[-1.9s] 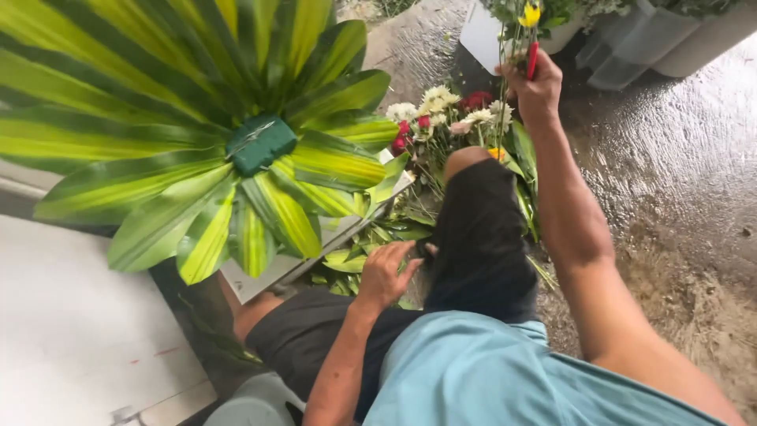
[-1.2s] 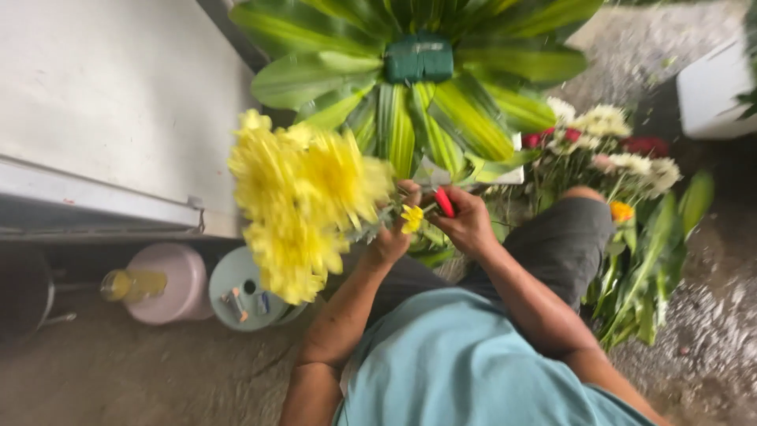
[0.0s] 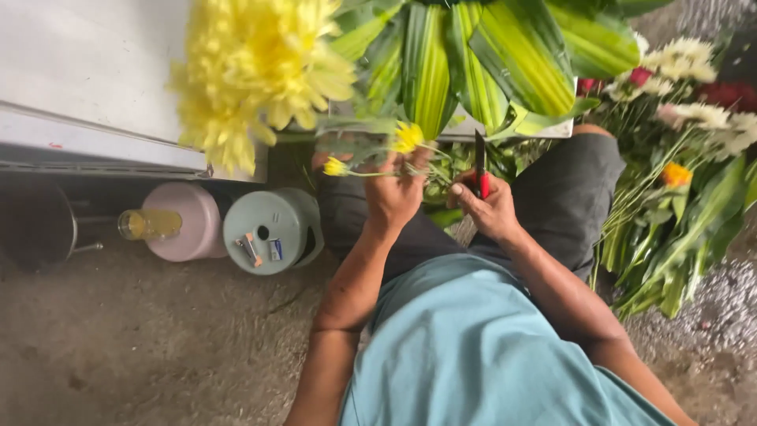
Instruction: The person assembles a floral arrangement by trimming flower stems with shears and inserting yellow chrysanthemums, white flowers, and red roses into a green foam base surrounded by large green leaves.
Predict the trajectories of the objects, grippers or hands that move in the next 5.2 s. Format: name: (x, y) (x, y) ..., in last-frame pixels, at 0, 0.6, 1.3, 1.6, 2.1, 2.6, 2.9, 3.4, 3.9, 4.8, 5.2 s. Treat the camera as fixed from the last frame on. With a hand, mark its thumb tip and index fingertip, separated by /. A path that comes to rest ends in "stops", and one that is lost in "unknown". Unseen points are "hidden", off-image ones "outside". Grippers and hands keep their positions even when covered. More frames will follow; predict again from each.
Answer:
red-handled knife: (481, 169) (523, 134) (535, 145) (512, 165) (495, 189) (572, 122) (612, 150) (516, 174) (548, 127) (506, 170) (559, 97)
yellow chrysanthemum spray: (284, 89) outside outside outside (383, 199) (422, 126) (437, 125) (442, 199) (456, 141) (368, 7) outside
left hand: (424, 154)/(417, 168) (497, 136)/(507, 103) (460, 91)/(468, 78) (449, 132)/(465, 125) (435, 209)/(439, 196) (425, 179)/(432, 175) (437, 192)/(441, 195) (457, 201)/(459, 190) (456, 207)/(453, 184) (452, 132)/(462, 121) (504, 78)/(521, 52)
right hand: (450, 188)/(452, 187) (487, 145)/(482, 149) (495, 142)/(491, 143) (474, 159)/(470, 160) (449, 190)/(455, 193) (543, 133)/(549, 137) (598, 127)/(601, 124) (501, 155)/(513, 143) (499, 154)/(504, 151) (467, 174)/(468, 171) (518, 94)/(514, 102)

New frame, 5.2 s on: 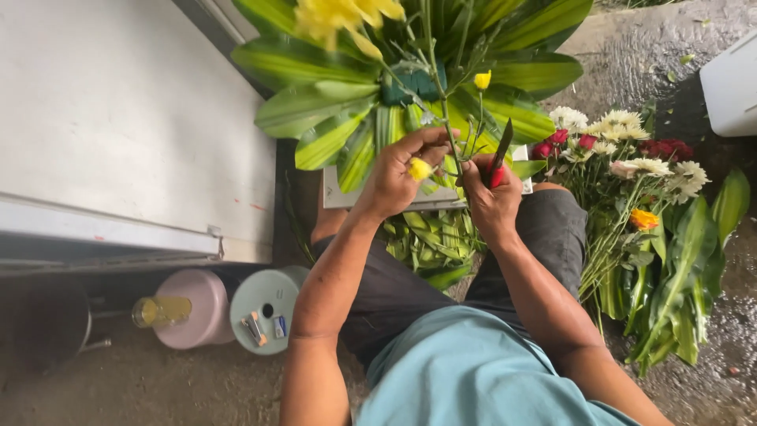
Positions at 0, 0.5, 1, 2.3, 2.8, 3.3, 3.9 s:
red-handled knife: (500, 160) (511, 118) (514, 130) (634, 190) (569, 207) (557, 202) (552, 205)
yellow chrysanthemum spray: (396, 47) outside outside (259, 279) outside outside outside
small yellow bud stem: hidden hidden hidden (715, 91) (546, 159) (549, 136) (532, 139)
left hand: (444, 148)/(453, 129) outside (402, 9)/(402, 22) (422, 217)/(434, 225) outside/(400, 16) outside/(401, 18) (407, 2)/(402, 22)
right hand: (467, 160)/(466, 167) (476, 125)/(473, 123) (516, 151)/(496, 134) (630, 196)/(619, 187) (571, 215)/(558, 205) (559, 214)/(546, 205) (554, 216)/(543, 209)

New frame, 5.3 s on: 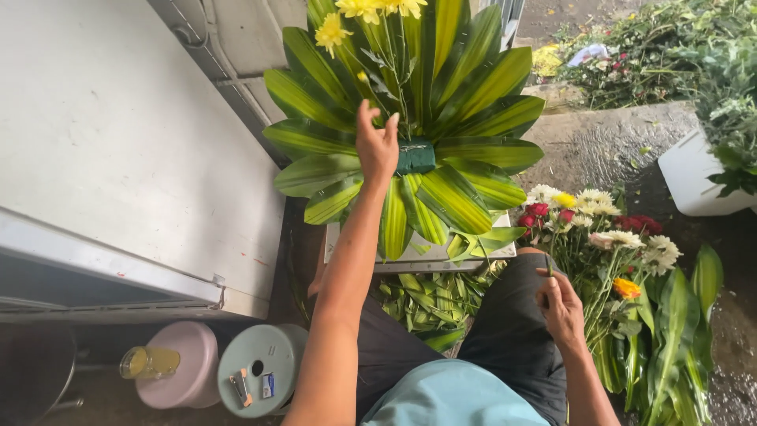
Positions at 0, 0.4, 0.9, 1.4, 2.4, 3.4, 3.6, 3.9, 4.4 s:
red-handled knife: (549, 270) (468, 294) (474, 300) (461, 312) (414, 149) (468, 175) (480, 181) (507, 282) (484, 284)
small yellow bud stem: (564, 202) (444, 223) (364, 277) (346, 279) (279, 169) (299, 161) stops
left hand: (395, 115)/(364, 101) (437, 277)/(456, 261) (429, 289)/(436, 283) (405, 287)/(412, 289) (354, 170)/(358, 171) (371, 168)/(379, 173) (374, 188)/(373, 191) (461, 322)/(457, 324) (452, 307)/(454, 299)
right hand: (552, 279)/(539, 271) (479, 300)/(464, 318) (456, 305)/(455, 312) (451, 313)/(453, 290) (409, 158)/(421, 156) unknown

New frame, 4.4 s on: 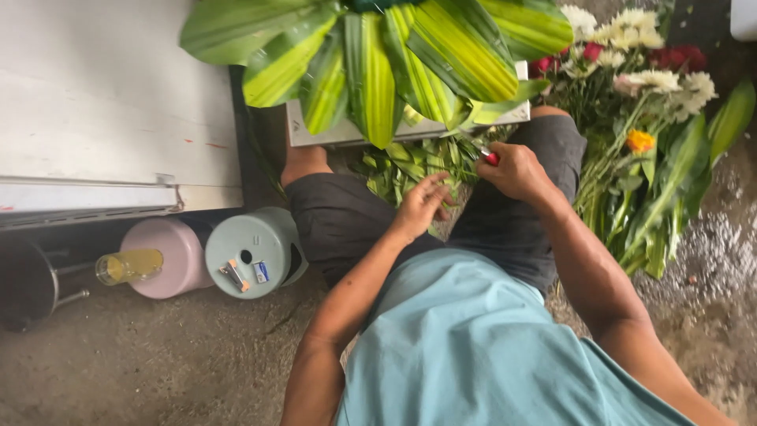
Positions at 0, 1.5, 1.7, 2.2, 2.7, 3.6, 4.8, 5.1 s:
red-handled knife: (485, 154) (515, 177) (513, 175) (512, 172) (511, 169) (606, 174) (612, 152) (562, 172)
single yellow chrysanthemum: hidden (279, 96) (328, 83) (357, 94) (355, 96) (362, 105) stops
long-stemmed white chrysanthemum: (656, 80) (656, 80) (656, 80) (656, 80) (656, 80) hidden (665, 14) (545, 73)
left hand: (448, 187)/(449, 177) (365, 59)/(358, 56) (370, 43)/(365, 53) (368, 40)/(373, 41) (364, 42)/(384, 41) (349, 71)/(353, 50) (478, 206)/(480, 194) (437, 161)/(438, 152)
right hand: (480, 167)/(492, 166) (514, 184)/(515, 165) (514, 183)/(514, 164) (511, 180)/(510, 165) (511, 176)/(510, 163) (588, 165)/(588, 154) (603, 144)/(602, 143) (557, 169)/(560, 165)

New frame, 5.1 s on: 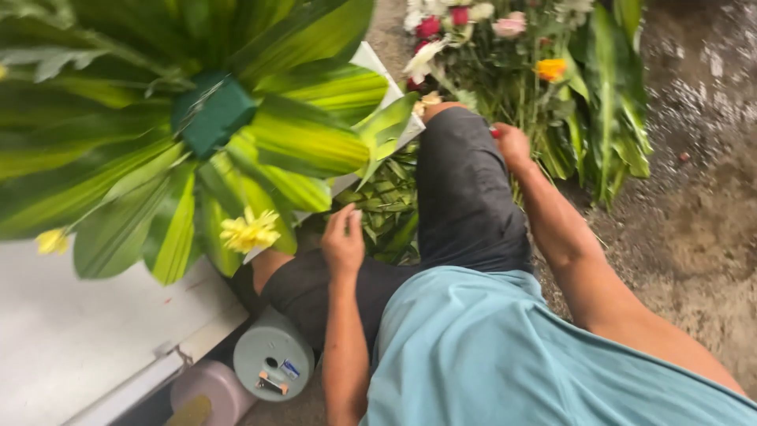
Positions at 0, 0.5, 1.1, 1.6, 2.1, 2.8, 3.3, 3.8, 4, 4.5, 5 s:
red-handled knife: (494, 133) (522, 92) (518, 108) (514, 123) (418, 184) (412, 195) (409, 162) (404, 178) (394, 201) (417, 174) (436, 152)
long-stemmed white chrysanthemum: (425, 60) hidden hidden outside (243, 220) (197, 372) (209, 294) (136, 378) (143, 421) outside (21, 110)
left hand: (358, 212)/(355, 204) (350, 248)/(350, 241) (359, 237)/(358, 229) (379, 247)/(376, 238) (361, 205)/(369, 202) (325, 239)/(331, 228) (343, 213)/(343, 200) (312, 234)/(313, 222) (317, 257)/(318, 246) (174, 325)/(211, 293) (86, 130)/(66, 124)
right hand: (488, 133)/(490, 127) (518, 99)/(527, 93) (500, 182)/(506, 177) (495, 117)/(498, 116) (393, 186)/(393, 183) (414, 203)/(409, 161) (418, 173)/(413, 152) (410, 189)/(401, 157) (397, 215)/(393, 178) (494, 138)/(495, 111) (440, 165)/(440, 146)

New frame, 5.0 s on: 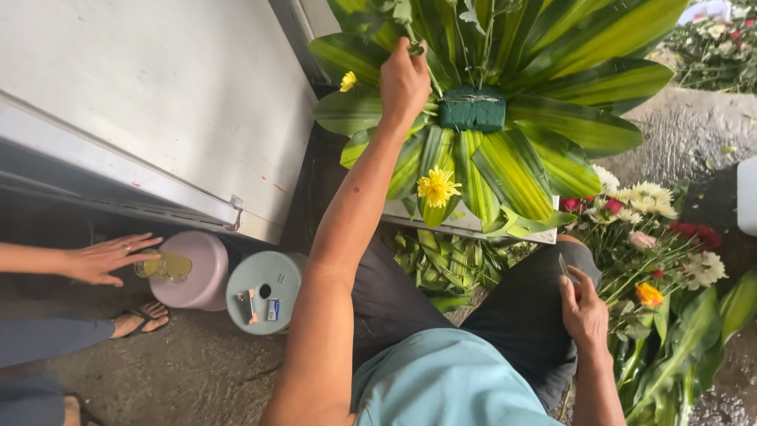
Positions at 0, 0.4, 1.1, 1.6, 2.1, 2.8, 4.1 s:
long-stemmed white chrysanthemum: (400, 14) (407, 44) (403, 22) (412, 44) outside outside (411, 43)
left hand: (421, 53)/(409, 41) (414, 49)/(406, 39) (431, 60)/(413, 49) (438, 79)/(421, 68) (425, 63)/(424, 70) (418, 72)/(421, 76) (324, 277)/(316, 278)
right hand: (563, 279)/(568, 268) (562, 280)/(565, 273) (563, 276)/(560, 272) (563, 275)/(559, 271) (562, 274)/(555, 273) (567, 265)/(562, 267) (564, 263)/(570, 265)

